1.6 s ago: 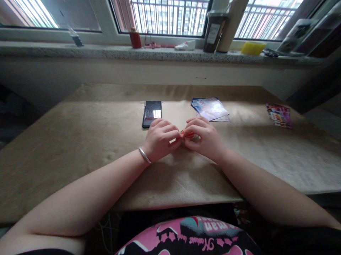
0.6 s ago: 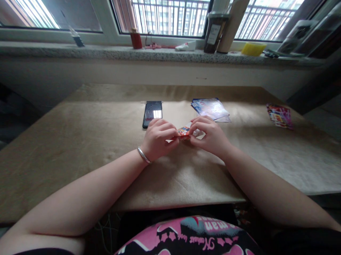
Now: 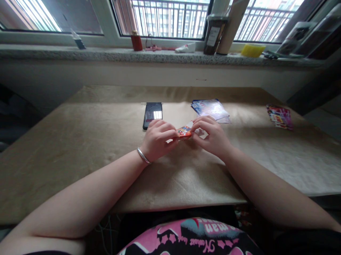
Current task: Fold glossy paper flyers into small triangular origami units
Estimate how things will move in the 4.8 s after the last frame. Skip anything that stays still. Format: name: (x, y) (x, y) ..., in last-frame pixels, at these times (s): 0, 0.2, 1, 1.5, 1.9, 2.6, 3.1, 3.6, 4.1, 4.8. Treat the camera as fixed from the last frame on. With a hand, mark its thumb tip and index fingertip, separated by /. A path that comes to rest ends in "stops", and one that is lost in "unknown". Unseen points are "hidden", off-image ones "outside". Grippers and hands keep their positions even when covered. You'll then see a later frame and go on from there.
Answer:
red folded glossy flyer: (184, 132) (184, 132) (181, 127) (178, 121) (178, 125) (180, 125) (180, 129) (181, 128) (182, 132) (181, 132)
left hand: (177, 137)/(176, 139) (176, 135)/(175, 137) (174, 128)/(175, 129) (170, 127)/(167, 121) (169, 131)/(166, 111) (170, 127)/(171, 124) (174, 132)/(175, 125) (177, 135)/(178, 124) (170, 128)/(176, 127) (180, 139)/(176, 131)
right hand: (193, 134)/(192, 135) (193, 134)/(191, 133) (190, 132)/(188, 132) (188, 133)/(189, 121) (189, 130)/(190, 115) (193, 131)/(190, 128) (190, 137)/(190, 138) (188, 134)/(190, 137) (194, 134)/(193, 137) (186, 137)/(191, 138)

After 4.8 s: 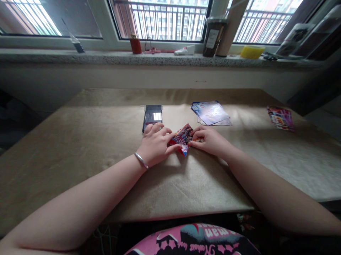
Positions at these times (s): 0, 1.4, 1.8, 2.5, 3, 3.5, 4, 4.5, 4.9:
left hand: (182, 146)/(177, 136) (181, 148)/(180, 135) (176, 144)/(177, 131) (170, 142)/(176, 135) (170, 141)/(178, 132) (174, 139)/(172, 120) (181, 153)/(178, 119) (177, 141)/(165, 115) (174, 138)/(159, 114)
right hand: (188, 143)/(193, 144) (189, 143)/(188, 132) (190, 139)/(192, 133) (190, 137)/(192, 133) (190, 133)/(191, 132) (189, 138)/(191, 132) (189, 137)/(191, 131) (191, 137)/(192, 134) (190, 136)/(192, 134)

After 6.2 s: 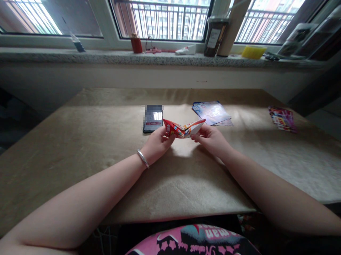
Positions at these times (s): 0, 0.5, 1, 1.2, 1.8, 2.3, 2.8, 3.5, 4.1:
left hand: (177, 135)/(178, 131) (178, 141)/(181, 139) (184, 141)/(182, 137) (183, 141)/(181, 141) (183, 142)/(181, 143) (183, 145)/(182, 144) (182, 142)/(182, 145) (183, 137)/(179, 136) (183, 138)/(179, 137)
right hand: (191, 137)/(188, 132) (189, 140)/(184, 138) (184, 142)/(183, 137) (183, 142)/(182, 137) (181, 145)/(181, 142) (183, 147)/(182, 143) (183, 140)/(180, 137) (185, 135)/(186, 137) (185, 137)/(186, 135)

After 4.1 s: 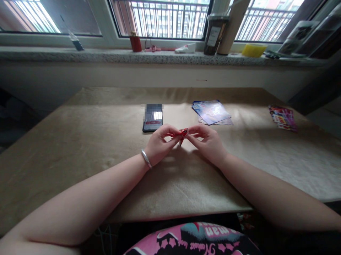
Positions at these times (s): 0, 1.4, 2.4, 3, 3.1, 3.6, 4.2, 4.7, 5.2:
left hand: (183, 137)/(180, 136) (181, 138)/(182, 137) (180, 140)/(182, 141) (181, 137)/(182, 134) (182, 137)/(182, 133) (184, 136)/(184, 132) (177, 139)/(178, 125) (178, 139)/(181, 142) (178, 143)/(183, 144)
right hand: (186, 136)/(186, 134) (187, 138)/(185, 138) (187, 140)/(183, 141) (182, 137)/(183, 136) (183, 136)/(183, 135) (182, 136)/(185, 134) (185, 140)/(184, 129) (183, 141)/(183, 138) (181, 145)/(184, 137)

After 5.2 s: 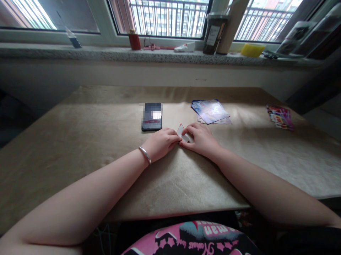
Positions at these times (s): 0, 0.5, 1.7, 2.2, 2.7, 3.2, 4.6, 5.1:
red folded glossy flyer: (182, 135) (182, 132) (183, 132) (183, 132) (183, 132) (183, 130) (183, 135) (183, 142)
right hand: (180, 143)/(183, 136) (185, 141)/(185, 140) (188, 144)/(184, 148) (190, 143)/(187, 146) (189, 140)/(184, 142) (188, 139)/(181, 139) (187, 133)/(180, 127) (185, 135)/(185, 136)

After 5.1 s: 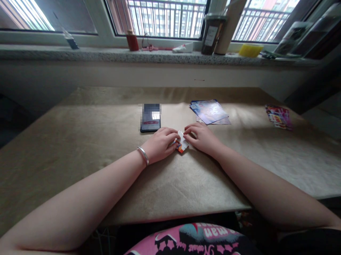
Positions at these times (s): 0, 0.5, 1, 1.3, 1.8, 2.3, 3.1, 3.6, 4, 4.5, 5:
red folded glossy flyer: (182, 143) (177, 144) (180, 131) (181, 130) (182, 131) (182, 129) (183, 129) (183, 130) (182, 131) (182, 132) (185, 135)
left hand: (178, 144)/(180, 140) (176, 136)/(174, 125) (179, 135)/(177, 124) (178, 134)/(179, 132) (181, 137)/(181, 135) (181, 138)/(181, 138) (177, 138)/(178, 138) (179, 138)/(180, 138) (180, 138)/(180, 139) (179, 138)/(178, 140) (170, 129)/(171, 133)
right hand: (184, 136)/(184, 136) (180, 141)/(180, 138) (186, 133)/(185, 134) (185, 134)/(185, 136) (183, 135)/(184, 136) (186, 137)/(186, 139) (185, 138)/(184, 139) (187, 138)/(183, 141) (185, 138)/(184, 141) (185, 139)/(184, 140) (187, 135)/(185, 136)

